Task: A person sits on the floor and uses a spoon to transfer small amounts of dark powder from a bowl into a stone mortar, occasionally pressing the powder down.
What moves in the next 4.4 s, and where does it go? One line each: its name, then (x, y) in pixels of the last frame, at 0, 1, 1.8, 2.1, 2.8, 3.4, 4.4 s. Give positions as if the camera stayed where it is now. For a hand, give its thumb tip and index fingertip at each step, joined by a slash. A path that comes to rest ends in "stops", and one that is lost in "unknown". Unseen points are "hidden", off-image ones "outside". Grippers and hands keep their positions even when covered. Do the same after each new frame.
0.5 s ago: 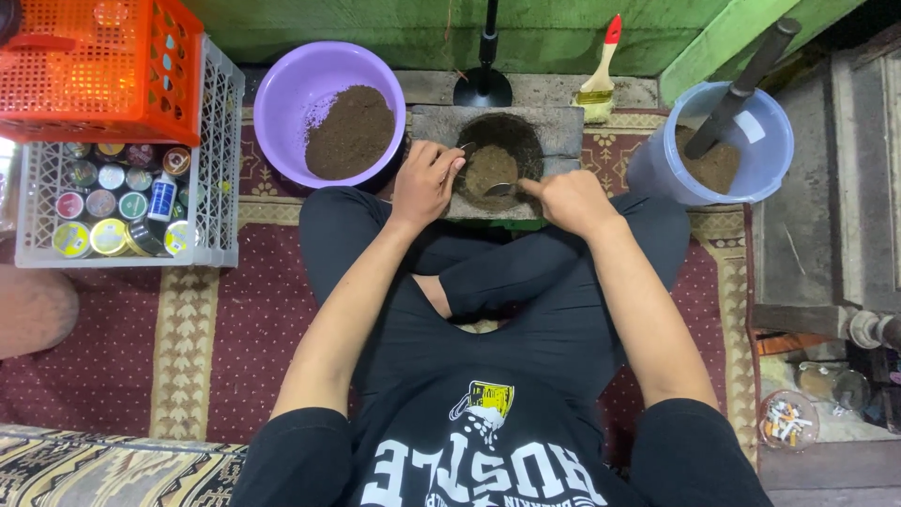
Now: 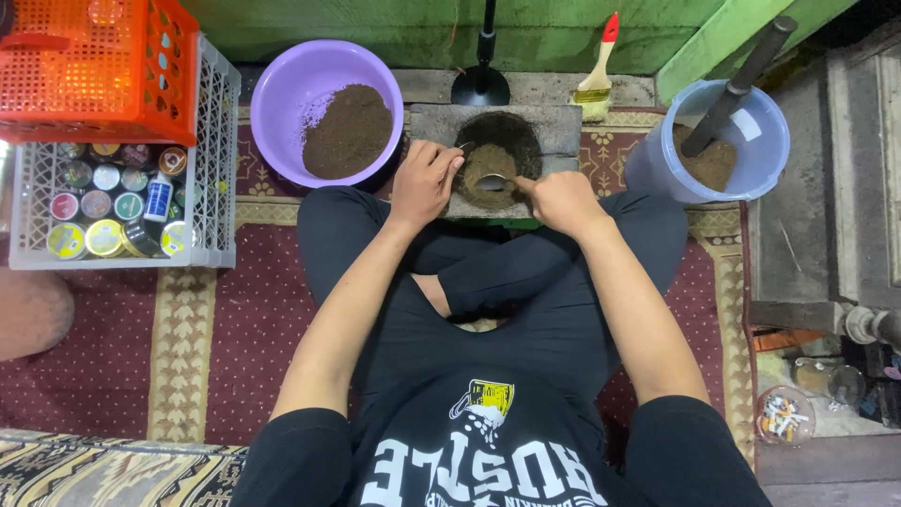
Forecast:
metal spoon: (501, 180) (501, 175) (501, 150) (515, 170) (491, 171) (488, 160) (514, 161)
right hand: (541, 200)/(521, 180) (533, 201)/(521, 183) (532, 177)/(518, 152) (538, 184)/(527, 170) (512, 174)/(505, 167) (510, 180)/(492, 170) (517, 177)/(515, 166)

